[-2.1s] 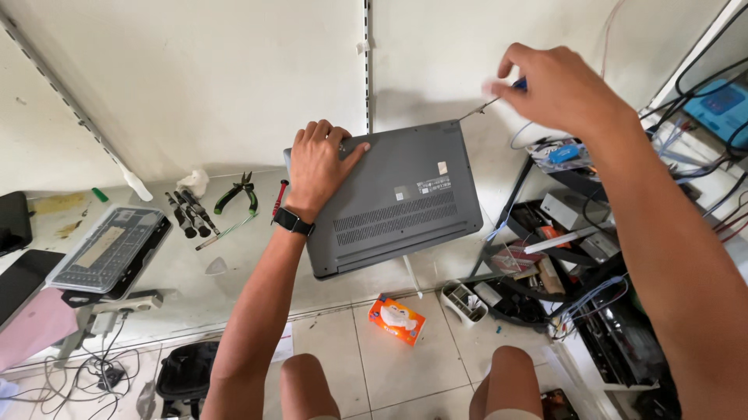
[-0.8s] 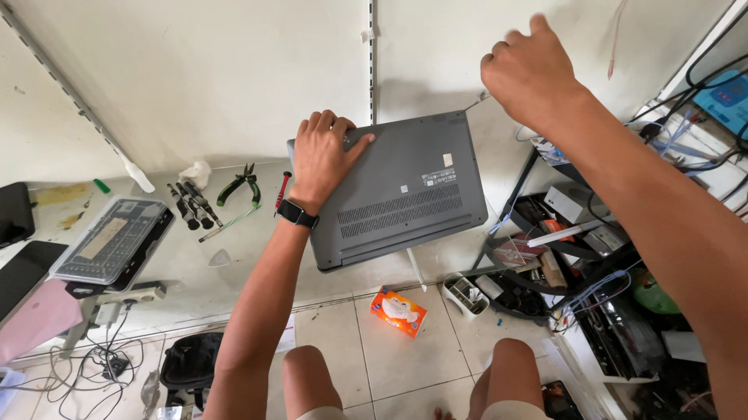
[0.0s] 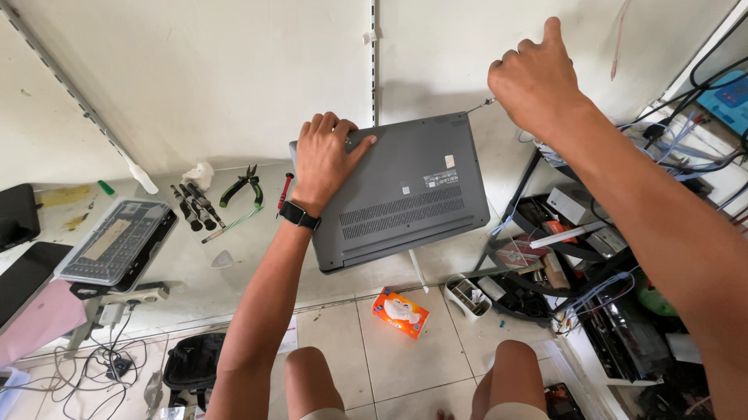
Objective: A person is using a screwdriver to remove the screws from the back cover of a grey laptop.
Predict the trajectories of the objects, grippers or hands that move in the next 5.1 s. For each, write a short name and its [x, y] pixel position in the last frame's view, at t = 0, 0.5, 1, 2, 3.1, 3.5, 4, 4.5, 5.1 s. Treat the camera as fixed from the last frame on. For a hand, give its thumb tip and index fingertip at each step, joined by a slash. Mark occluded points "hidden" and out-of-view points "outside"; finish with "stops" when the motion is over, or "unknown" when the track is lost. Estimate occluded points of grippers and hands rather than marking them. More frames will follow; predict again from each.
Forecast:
blue-handled screwdriver: [494, 99] [461, 116] [430, 140] [401, 133] [475, 247] [468, 245] [447, 227] stops
left hand: [372, 144]/[353, 138] [363, 133]/[357, 129] [361, 132]/[358, 128] [361, 131]/[356, 127] [370, 141]/[355, 136] [371, 142]/[356, 136] [373, 142]/[354, 138] [387, 161]/[356, 138] [396, 181]/[355, 146]
right hand: [546, 95]/[528, 102] [471, 131]/[471, 131] [440, 158]/[441, 150] [402, 147]/[399, 147] [494, 256]/[495, 257] [479, 259]/[484, 253] [454, 243]/[464, 237] [456, 241]/[449, 217] [451, 234]/[449, 225]

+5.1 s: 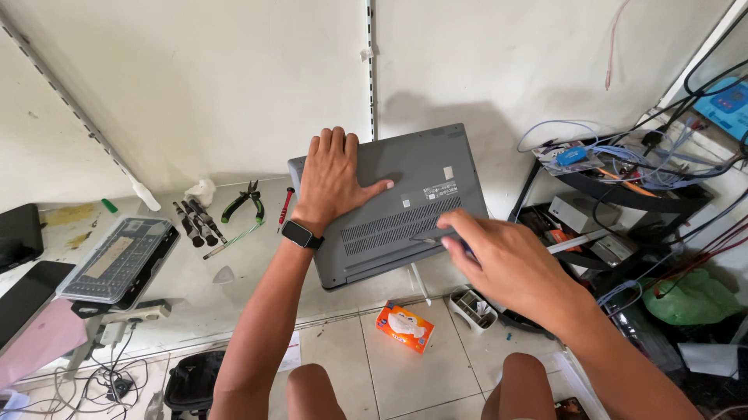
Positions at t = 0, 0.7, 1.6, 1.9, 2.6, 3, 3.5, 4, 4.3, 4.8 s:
blue-handled screwdriver: [446, 240] [445, 237] [450, 231] [451, 231] [450, 227] [409, 232] [404, 240] [407, 237] [436, 257] [454, 253]
left hand: [395, 194]/[353, 160] [399, 215]/[361, 158] stops
right hand: [450, 246]/[448, 237] [470, 249]/[464, 245] [457, 250]/[460, 242] [467, 251]/[466, 243] [462, 248]/[463, 241] [412, 246]/[415, 244] [417, 251]/[415, 247] [417, 250]/[415, 248] [443, 273]/[444, 274] [464, 263]/[456, 265]

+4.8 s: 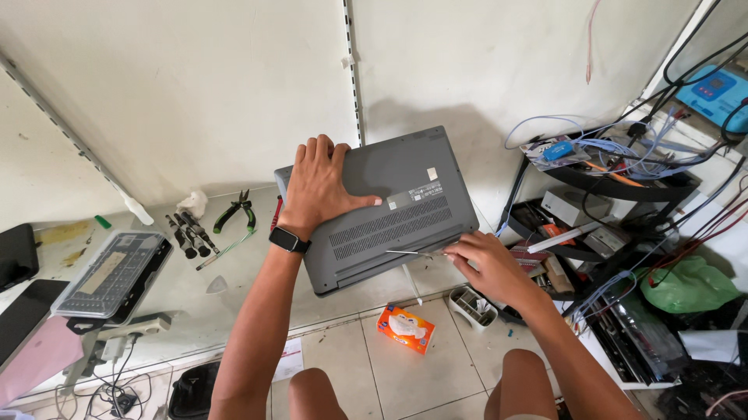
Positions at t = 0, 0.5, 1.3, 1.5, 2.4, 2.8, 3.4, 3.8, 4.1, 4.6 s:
blue-handled screwdriver: [442, 253] [443, 264] [487, 210] [484, 213] [513, 200] [564, 198] [535, 205] [533, 179] stops
left hand: [385, 213]/[345, 162] [384, 213]/[345, 163] [384, 209]/[345, 159] [384, 202]/[343, 159] [455, 192]/[412, 152] stops
right hand: [452, 262]/[445, 264] [451, 268]/[447, 274] [468, 220]/[470, 220] [464, 224]/[464, 220] [511, 226]/[495, 225] [568, 216]/[577, 204] [553, 212]/[554, 215] [539, 182]/[554, 184] [532, 183]/[539, 175] [534, 178]/[535, 158]

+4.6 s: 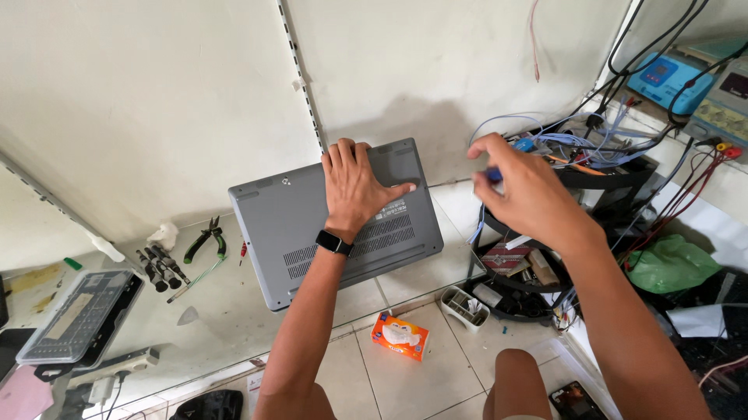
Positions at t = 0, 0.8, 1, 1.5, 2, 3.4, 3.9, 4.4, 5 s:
blue-handled screwdriver: [472, 178] [472, 177] [466, 181] [449, 183] [452, 180] [477, 179] [433, 192] [426, 179] [424, 168]
left hand: [416, 199]/[368, 163] [416, 199]/[369, 162] [416, 199]/[369, 163] [415, 198]/[369, 162] [416, 200]/[371, 161] [390, 172]/[379, 156] [378, 163]/[379, 160] [376, 162]/[375, 162] [382, 160]/[374, 157]
right hand: [471, 182]/[470, 163] [481, 187]/[470, 162] [477, 192]/[476, 187] [465, 195]/[463, 190] [463, 189]/[470, 184] [485, 182]/[487, 176] [441, 204]/[442, 202] [428, 193]/[433, 191] [431, 180]/[427, 180]

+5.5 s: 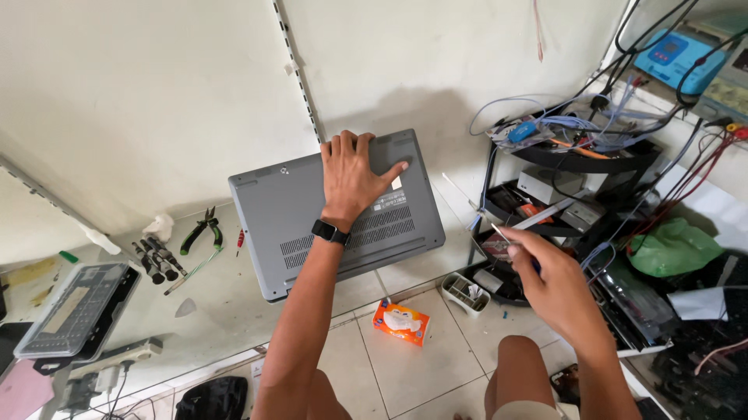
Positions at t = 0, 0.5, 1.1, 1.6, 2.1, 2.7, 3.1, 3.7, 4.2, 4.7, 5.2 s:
blue-handled screwdriver: [492, 225] [500, 273] [482, 245] [476, 246] [474, 248] [477, 245] [469, 243] [466, 243] [471, 241] [485, 241] [436, 193]
left hand: [407, 176]/[370, 147] [408, 171]/[371, 146] [409, 175]/[372, 148] [410, 175]/[372, 148] [409, 174]/[372, 148] [411, 173]/[373, 148] [411, 173]/[374, 147] [411, 174]/[374, 147] [410, 172]/[375, 144] [397, 162]/[377, 143] [372, 153]/[375, 155]
right hand: [518, 251]/[498, 233] [510, 286]/[507, 285] [479, 257]/[493, 249] [485, 261]/[489, 253] [481, 268]/[478, 247] [493, 259]/[501, 254] [483, 259]/[478, 257] [477, 254]/[483, 254] [490, 256]/[489, 259] [502, 254]/[496, 246] [441, 207]/[445, 210]

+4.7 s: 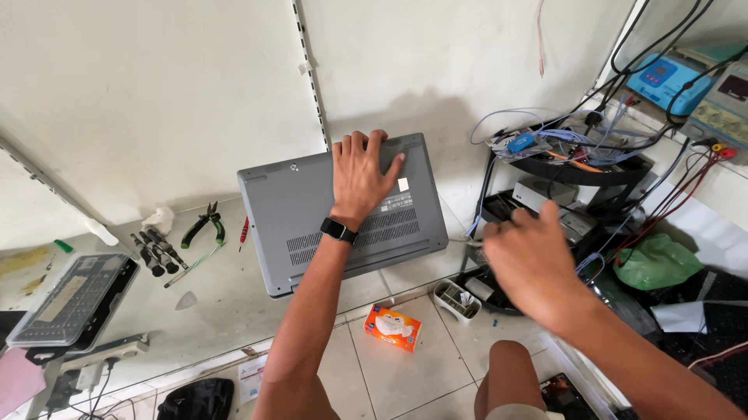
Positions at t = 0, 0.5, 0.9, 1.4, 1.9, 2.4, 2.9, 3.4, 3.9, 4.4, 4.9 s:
blue-handled screwdriver: [486, 244] [440, 197] [431, 194] [400, 169] [433, 152] [437, 154] [437, 150] [374, 174] [277, 211] [253, 229] [217, 245]
left hand: [403, 165]/[384, 146] [380, 155]/[382, 157] [383, 152]/[381, 154] [386, 151]/[381, 154] [386, 150]/[382, 153] [377, 165]/[372, 141] [254, 238]/[259, 226] [245, 241]/[250, 228] stops
right hand: [503, 257]/[498, 249] [444, 211]/[448, 213] [436, 206]/[437, 209] [400, 179]/[398, 183] [440, 159]/[436, 160] [420, 164]/[426, 174] [422, 156]/[428, 173] [398, 181]/[382, 179] [298, 220]/[292, 200] [265, 229]/[267, 224] [201, 263]/[230, 240]

